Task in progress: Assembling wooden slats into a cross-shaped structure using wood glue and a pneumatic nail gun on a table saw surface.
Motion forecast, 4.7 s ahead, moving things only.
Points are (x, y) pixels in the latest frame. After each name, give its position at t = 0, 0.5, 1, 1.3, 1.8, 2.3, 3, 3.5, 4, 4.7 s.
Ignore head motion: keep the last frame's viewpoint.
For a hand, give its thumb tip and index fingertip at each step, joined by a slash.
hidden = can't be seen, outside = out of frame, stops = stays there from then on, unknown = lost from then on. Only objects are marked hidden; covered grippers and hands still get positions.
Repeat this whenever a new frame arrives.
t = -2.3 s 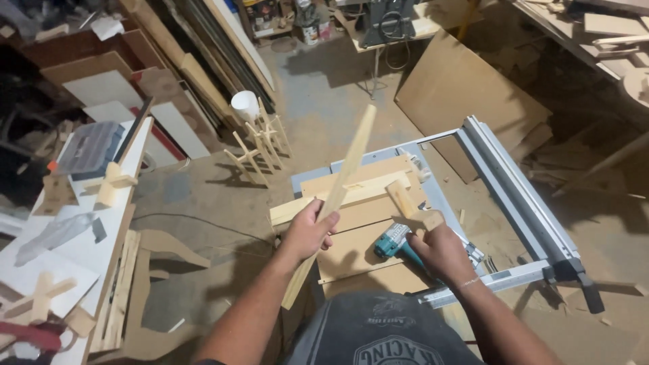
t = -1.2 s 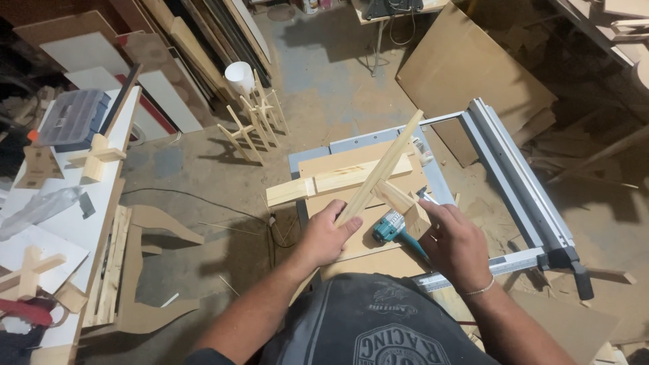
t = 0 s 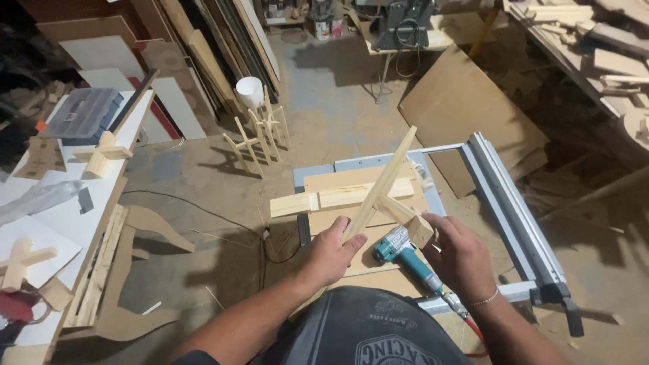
long tapered wooden slat: (364, 214) (365, 207) (362, 196) (356, 187) (351, 192) (342, 204) (340, 210) (355, 249) (367, 245) (362, 236)
wooden cross piece: (414, 223) (414, 223) (420, 200) (411, 191) (400, 191) (375, 168) (378, 184) (363, 216) (344, 229) (340, 240)
left hand: (365, 235)/(356, 233) (361, 236)/(347, 241) (356, 202)/(362, 201) (356, 188)/(360, 181) (362, 198)/(358, 191) (345, 189)/(341, 195) (357, 209)/(352, 216) (341, 259)/(323, 251) (339, 270)/(334, 273) (340, 245)/(341, 234)
right hand: (428, 243)/(424, 217) (430, 241)/(421, 217) (430, 205)/(430, 192) (430, 201)/(416, 182) (414, 196)/(401, 186) (405, 197)/(427, 174) (347, 233)/(361, 190) (362, 266)/(355, 216) (360, 252)/(332, 240) (356, 241)/(332, 237)

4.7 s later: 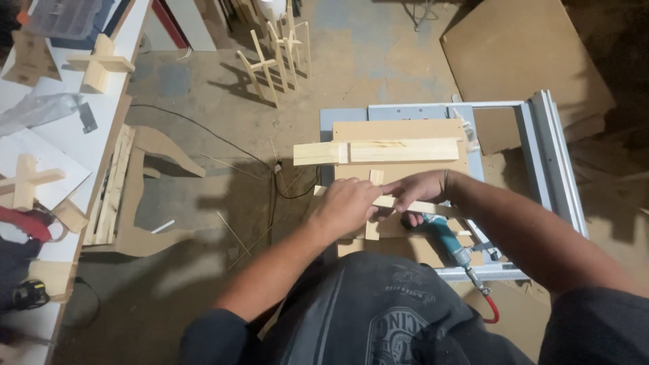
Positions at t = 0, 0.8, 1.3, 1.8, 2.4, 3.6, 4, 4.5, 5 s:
long tapered wooden slat: (401, 205) (427, 198) (426, 196) (425, 196) (425, 194) (425, 192) (424, 191) (423, 188) (426, 185)
left hand: (373, 210)/(375, 199) (371, 203)/(376, 193) (349, 171)/(349, 178) (368, 222)/(346, 228) (383, 203)/(379, 194) (374, 202)/(371, 192) (373, 202)/(370, 191) (374, 204)/(373, 191) (372, 210)/(372, 190)
right hand: (395, 211)/(364, 199) (395, 207)/(388, 186) stops

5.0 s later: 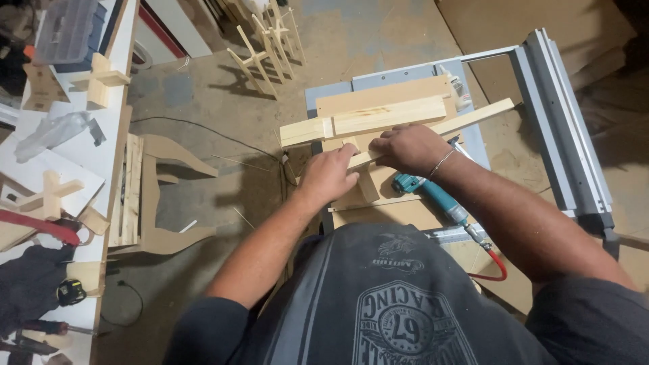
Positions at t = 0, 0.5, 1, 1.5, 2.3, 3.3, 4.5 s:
long tapered wooden slat: (408, 144) (407, 142) (416, 135) (416, 134) (416, 133) (379, 151) (377, 153)
wooden cross piece: (363, 173) (364, 171) (363, 170) (358, 166) (365, 171) (356, 178) (351, 184)
teal pneumatic nail gun: (438, 191) (438, 191) (438, 191) (438, 191) (441, 179) (449, 152) (430, 151)
left hand: (356, 176)/(354, 156) (359, 170)/(352, 160) (360, 169)/(352, 160) (361, 171)/(351, 163) (362, 170)/(353, 163) (351, 162)/(349, 172) (346, 170)/(347, 173)
right hand: (378, 164)/(371, 146) (378, 163)/(372, 145) (360, 188)/(369, 169) (360, 189)/(368, 170) (417, 187)/(439, 163) (403, 179)/(415, 189) (374, 171)/(385, 178)

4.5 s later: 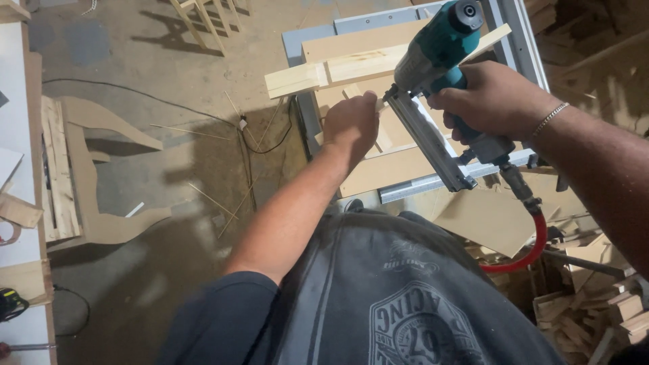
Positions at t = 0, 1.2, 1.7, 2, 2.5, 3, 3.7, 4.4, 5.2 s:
long tapered wooden slat: (406, 89) (409, 77) (383, 102) (378, 107) (372, 114) (367, 120) (376, 109) (374, 110) (407, 81)
wooden cross piece: (375, 127) (375, 131) (367, 133) (366, 130) (361, 132) (358, 136) (362, 134) (361, 136) (354, 127)
teal pneumatic nail gun: (446, 89) (468, 109) (439, 104) (435, 104) (425, 109) (416, 107) (426, 109) (426, 115) (488, 112)
left hand: (371, 112)/(369, 116) (377, 121)/(373, 121) (367, 129)/(365, 116) (371, 127)/(366, 116) (367, 130)/(370, 128) (365, 131)/(367, 139) (365, 130)/(361, 140) (368, 129)/(356, 145) (370, 140)/(367, 141)
right hand: (434, 100)/(440, 109) (459, 129)/(464, 137) (431, 129)/(446, 142) (421, 130)/(444, 150) (411, 133)/(440, 159) (406, 133)/(432, 156) (414, 132)/(434, 154) (415, 139)/(431, 160) (486, 138)/(499, 132)

